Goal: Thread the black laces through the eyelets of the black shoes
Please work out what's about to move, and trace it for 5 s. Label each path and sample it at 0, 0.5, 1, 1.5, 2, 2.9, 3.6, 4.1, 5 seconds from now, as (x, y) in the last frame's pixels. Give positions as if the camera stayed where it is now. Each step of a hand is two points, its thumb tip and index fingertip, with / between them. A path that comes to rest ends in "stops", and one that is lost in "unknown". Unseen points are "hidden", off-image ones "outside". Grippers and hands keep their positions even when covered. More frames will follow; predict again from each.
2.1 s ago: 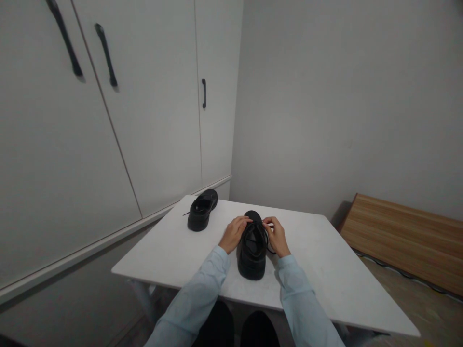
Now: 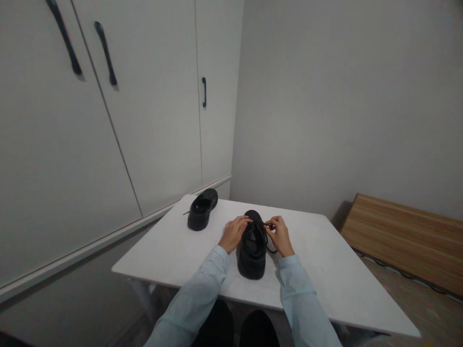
black shoelace: (265, 227) (266, 222) (266, 220) (267, 219) (266, 226) (268, 218) stops
right hand: (264, 224)/(264, 225) (270, 220)/(270, 220) (274, 218)/(274, 218) (274, 218)/(275, 218) (265, 226)/(264, 226) (281, 216)/(281, 217) (286, 216)/(289, 214) (271, 226)/(269, 213) (257, 231)/(258, 216)

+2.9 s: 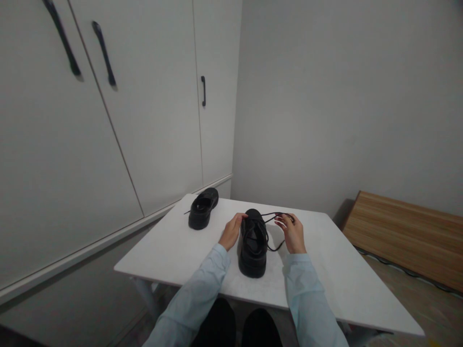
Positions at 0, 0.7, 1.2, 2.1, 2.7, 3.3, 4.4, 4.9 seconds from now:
black shoelace: (270, 216) (271, 215) (269, 218) (273, 218) (273, 217) (273, 217) (251, 221) (242, 216)
left hand: (240, 216)/(248, 218) (241, 216)/(249, 218) (247, 220)/(249, 217) (246, 220)/(247, 220) (245, 218)/(246, 219) (248, 221)/(244, 218) (244, 223)/(244, 220) (237, 215)/(233, 214)
right hand: (283, 214)/(282, 215) (288, 214)/(291, 211) (273, 224)/(271, 211) (258, 229)/(260, 215) (258, 229)/(260, 214) unknown

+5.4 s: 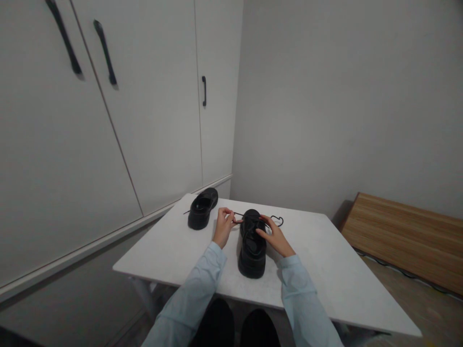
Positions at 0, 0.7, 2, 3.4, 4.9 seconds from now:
black shoelace: (239, 216) (239, 221) (237, 214) (275, 219) (272, 221)
left hand: (233, 212)/(229, 213) (240, 223)/(241, 219) (229, 210)/(229, 208) (254, 229)/(257, 227) (243, 219)/(245, 217)
right hand: (257, 230)/(259, 216) (257, 230)/(259, 216) (258, 229)/(259, 215) (254, 230)/(251, 220) (281, 218)/(279, 218)

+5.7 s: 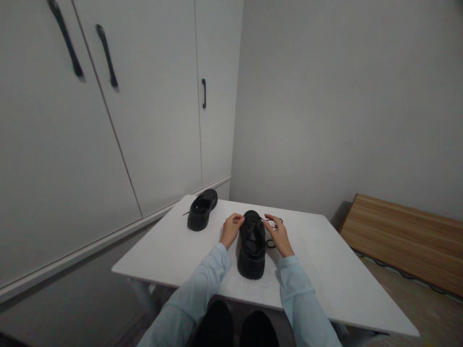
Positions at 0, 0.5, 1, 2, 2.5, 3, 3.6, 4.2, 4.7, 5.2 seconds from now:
black shoelace: (271, 231) (267, 227) (265, 227) (245, 220) (236, 219) (233, 214) (232, 215) (239, 222) (237, 224) (232, 213)
left hand: (244, 219)/(244, 220) (245, 219)/(244, 220) (241, 216)/(241, 218) (243, 221)/(244, 218) (231, 220)/(234, 220) (227, 214)/(226, 213) (217, 208)/(215, 210) (241, 221)/(243, 218) (240, 220)/(241, 220) (228, 213)/(228, 212)
right hand: (266, 222)/(265, 216) (257, 229)/(260, 219) stops

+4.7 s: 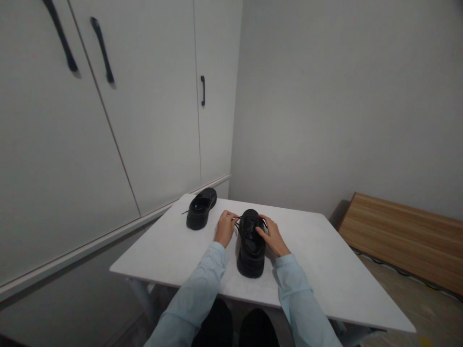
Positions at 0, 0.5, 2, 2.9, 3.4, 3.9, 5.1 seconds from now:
black shoelace: (237, 223) (231, 211) (220, 223) (232, 201) (217, 216) stops
left hand: (239, 219)/(240, 218) (227, 212)/(227, 211) (208, 208)/(209, 208) (236, 198)/(238, 200) (232, 219)/(228, 213) (247, 215)/(245, 214) (259, 238)/(261, 238)
right hand: (257, 227)/(258, 216) (258, 228)/(259, 216) (258, 228)/(259, 216) (257, 228)/(258, 217) (258, 227)/(258, 217) (258, 227)/(257, 218) (265, 222)/(265, 213)

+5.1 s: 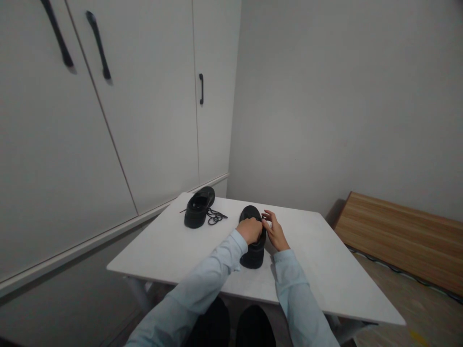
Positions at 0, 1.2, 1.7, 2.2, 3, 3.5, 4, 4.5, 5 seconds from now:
dark grey insole: hidden hidden hidden hidden (252, 232) (256, 241) (256, 239) (256, 239) (253, 242)

